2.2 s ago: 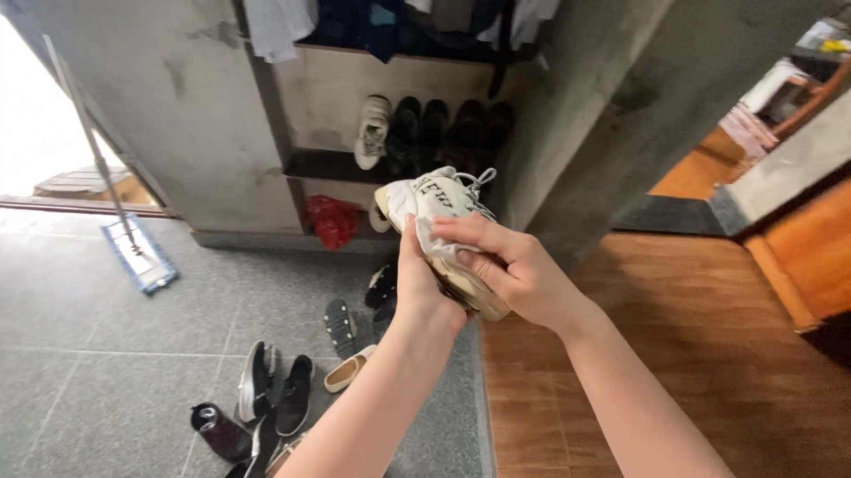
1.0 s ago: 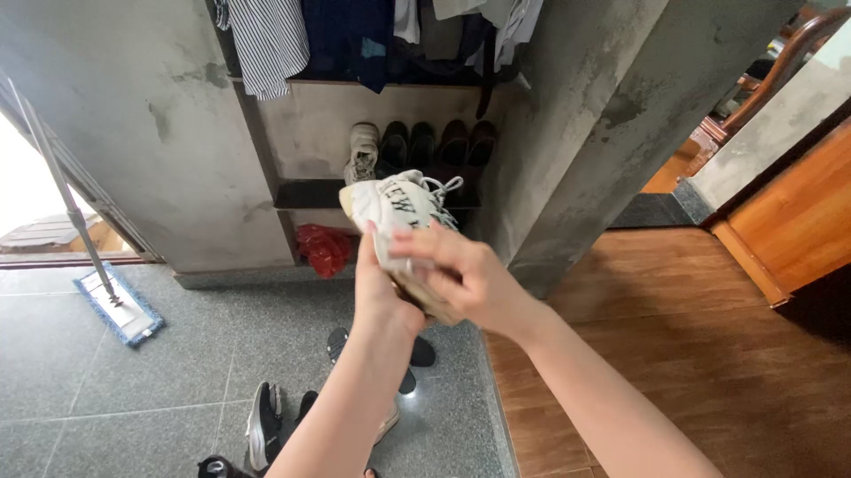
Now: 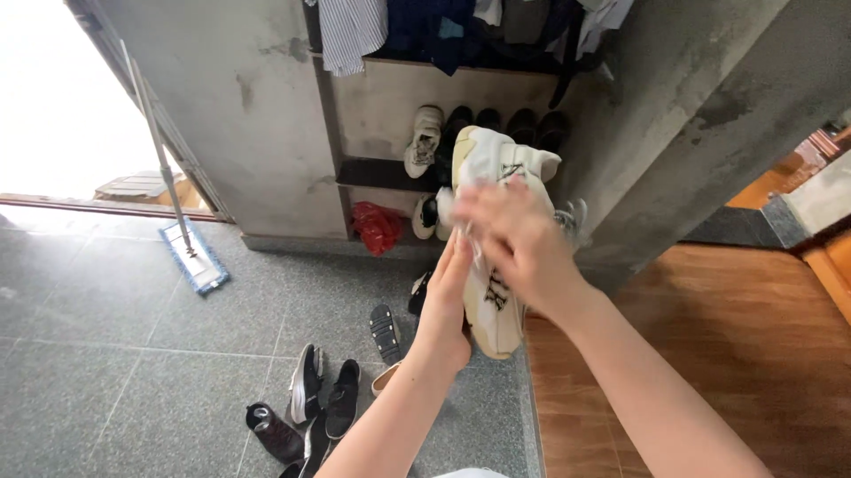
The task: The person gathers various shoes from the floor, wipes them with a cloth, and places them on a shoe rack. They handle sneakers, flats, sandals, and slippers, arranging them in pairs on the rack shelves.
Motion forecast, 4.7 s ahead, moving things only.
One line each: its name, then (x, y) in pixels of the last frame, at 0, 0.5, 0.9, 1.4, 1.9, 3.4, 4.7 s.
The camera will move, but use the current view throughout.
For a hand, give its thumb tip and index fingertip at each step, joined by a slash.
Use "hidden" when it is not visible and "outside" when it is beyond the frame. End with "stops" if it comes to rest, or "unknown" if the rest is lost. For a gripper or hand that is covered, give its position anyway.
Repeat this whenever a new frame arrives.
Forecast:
white NEW YORK sneaker: (499, 239) (512, 262) (500, 260) (474, 249) (469, 245) (466, 268) (404, 199)
white wiping cloth: (463, 226) (553, 161) (538, 169) (496, 217) (443, 213) (469, 203) (445, 226)
left hand: (468, 232)/(462, 217) (473, 288)/(477, 252) (450, 298)/(470, 267) (493, 280)/(417, 195) (499, 288)/(447, 214) (386, 230)/(435, 228) (422, 232)/(378, 177)
right hand: (468, 234)/(452, 211) (558, 178)/(547, 151) (538, 227)/(549, 166) (516, 257)/(496, 216) (458, 243)/(443, 226) (487, 218)/(473, 188) (425, 204)/(430, 208)

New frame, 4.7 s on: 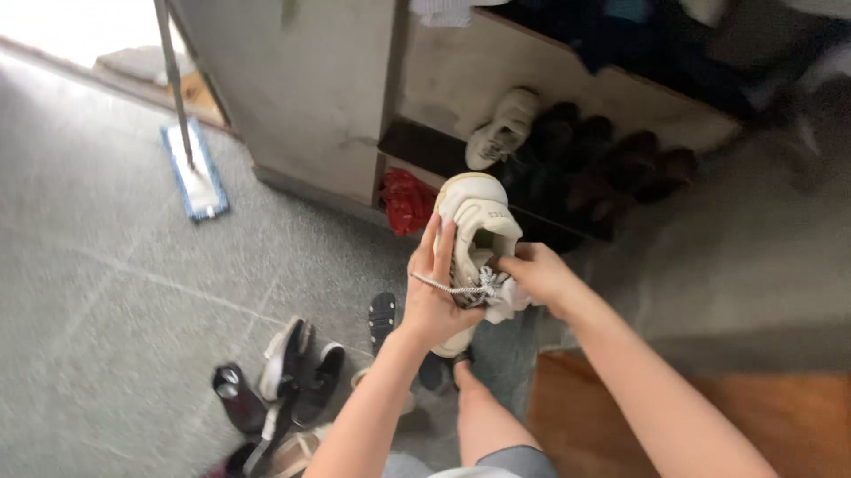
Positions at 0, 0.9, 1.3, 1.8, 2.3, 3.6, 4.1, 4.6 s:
white NEW YORK sneaker: (472, 252) (475, 134) (477, 130) (477, 130) (469, 126) stops
white wiping cloth: (508, 295) (477, 175) (478, 173) (481, 172) (439, 261) hidden (362, 472) (311, 453)
cream Mary Jane flat with bow: (298, 451) (298, 451) (298, 451) (298, 451) (298, 451) outside outside outside
left hand: (480, 304)/(449, 215) (457, 172)/(448, 144) (460, 174)/(449, 143) (468, 178)/(452, 151) (414, 268)/(408, 261) outside outside (261, 465)/outside
right hand: (492, 258)/(495, 260) (477, 144)/(479, 148) (473, 144)/(479, 141) (482, 159)/(472, 142) (434, 240)/(431, 240) outside outside (307, 444)/(288, 449)

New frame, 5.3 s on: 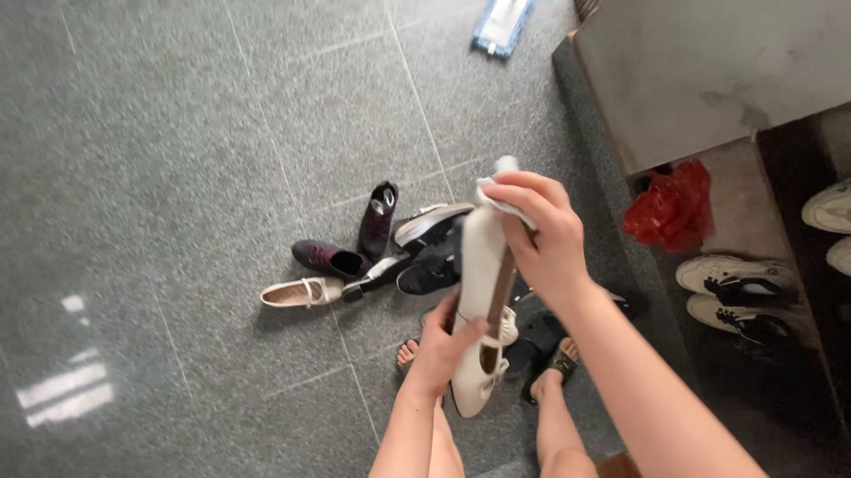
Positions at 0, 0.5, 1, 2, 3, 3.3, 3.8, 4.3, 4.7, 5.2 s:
white wiping cloth: (500, 190) (574, 258) (758, 265) (820, 204) (777, 212) (616, 214) (359, 286) (327, 297) (307, 303) (302, 275)
cream Mary Jane flat with bow: (481, 305) (541, 265) (817, 194) outside outside stops
cream Mary Jane flat with bow: (300, 292) (300, 292) (300, 292) (300, 292) (300, 292) (300, 292) (300, 292) (274, 293) (279, 306) (304, 300)
left hand: (489, 316)/(474, 282) (515, 271)/(518, 248) (678, 220)/(700, 203) (849, 159)/(841, 129) (779, 161)/(776, 138) (575, 201)/(566, 184) (304, 310)/(297, 306) (275, 337)/(276, 335) (263, 332)/(272, 343) (279, 282)/(286, 291)
right hand: (504, 214)/(487, 197) (555, 244)/(552, 227) (726, 250)/(743, 245) (850, 185)/(835, 191) (795, 187)/(785, 187) (622, 193)/(615, 185) (348, 286)/(347, 274) (323, 303)/(315, 301) (304, 316)/(300, 309) (305, 282)/(296, 266)

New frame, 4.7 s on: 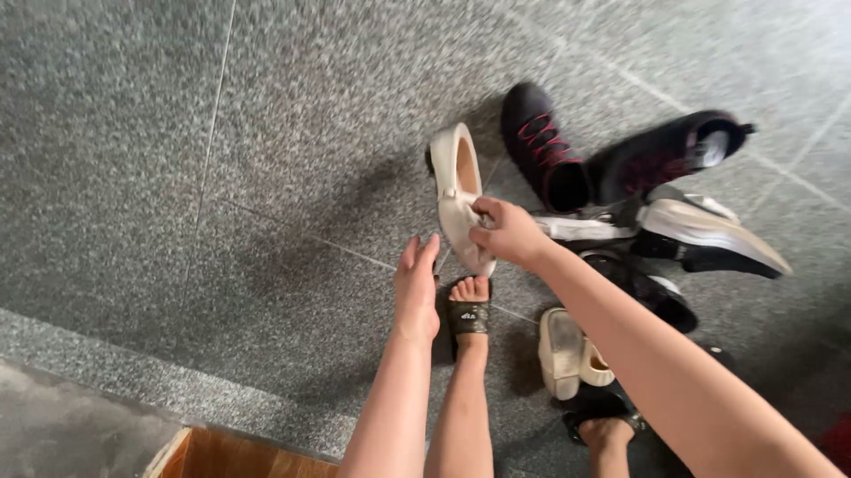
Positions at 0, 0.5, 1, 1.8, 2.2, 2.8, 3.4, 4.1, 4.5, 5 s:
white wiping cloth: (487, 226) (837, 458) hidden hidden hidden hidden outside outside outside outside
cream Mary Jane flat with bow: (460, 197) (662, 383) hidden hidden hidden hidden outside outside outside outside
left hand: (439, 230)/(416, 233) (680, 332)/(582, 279) outside unknown
right hand: (470, 236)/(470, 220) outside/(841, 423) unknown

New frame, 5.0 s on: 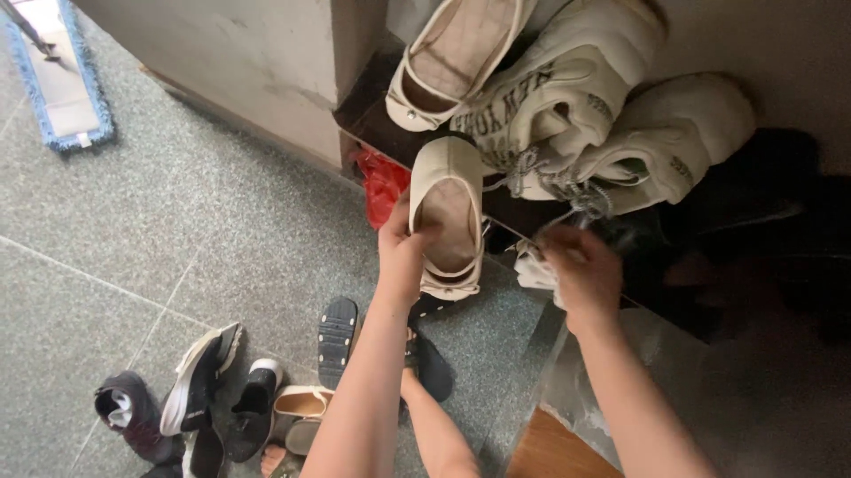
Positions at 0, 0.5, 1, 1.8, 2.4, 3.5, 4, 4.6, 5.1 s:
white NEW YORK sneaker: (558, 96) (585, 85) (577, 78) (534, 47) stops
white wiping cloth: (536, 270) (516, 226) (509, 220) (375, 66) (466, 46) (445, 36) (453, 82) (438, 272) (393, 475)
cream Mary Jane flat with bow: (459, 56) (459, 56) (459, 56) (459, 56) (450, 51) (438, 57) (443, 26) stops
cream Mary Jane flat with bow: (447, 219) (474, 171) (446, 142) (385, 5) (382, 29) outside stops
left hand: (441, 230)/(439, 205) (464, 182)/(456, 136) (388, 196)/(385, 148) (314, 85)/(295, 59) (291, 90)/(279, 63) (323, 97)/(300, 40) (341, 151)/(310, 112) (373, 246)/(370, 215) outside/(380, 431)
right hand: (541, 235)/(551, 225) (513, 169)/(536, 177) (490, 168)/(501, 125) (357, 15)/(373, 1) outside outside (430, 32)/outside (437, 221)/(436, 210) (417, 441)/(423, 400)

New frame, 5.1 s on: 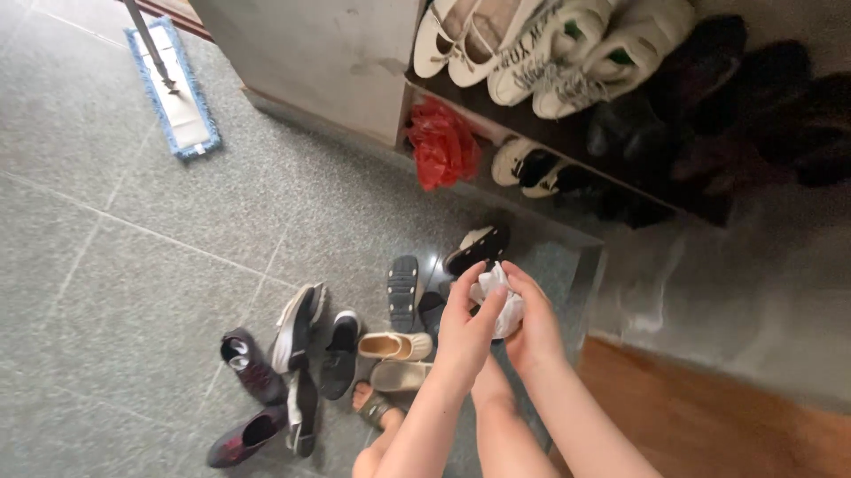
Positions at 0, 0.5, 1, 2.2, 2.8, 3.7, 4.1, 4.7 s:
white wiping cloth: (496, 297) (555, 375) (755, 404) outside outside (450, 416) (431, 367) (459, 232)
red plastic bag: (443, 143) (443, 143) (443, 143) (443, 143) (443, 143) (443, 143) (443, 143) (418, 203)
left hand: (507, 293)/(485, 264) (558, 389)/(543, 350) (758, 426)/(723, 384) outside outside (409, 477)/(405, 475) (397, 430)/(393, 427) (433, 279)/(431, 279)
right hand: (509, 276)/(507, 262) (573, 361)/(568, 332) (769, 434)/(756, 365) outside outside/(489, 441) (459, 418)/(438, 395) (437, 367)/(418, 350) (448, 222)/(460, 210)

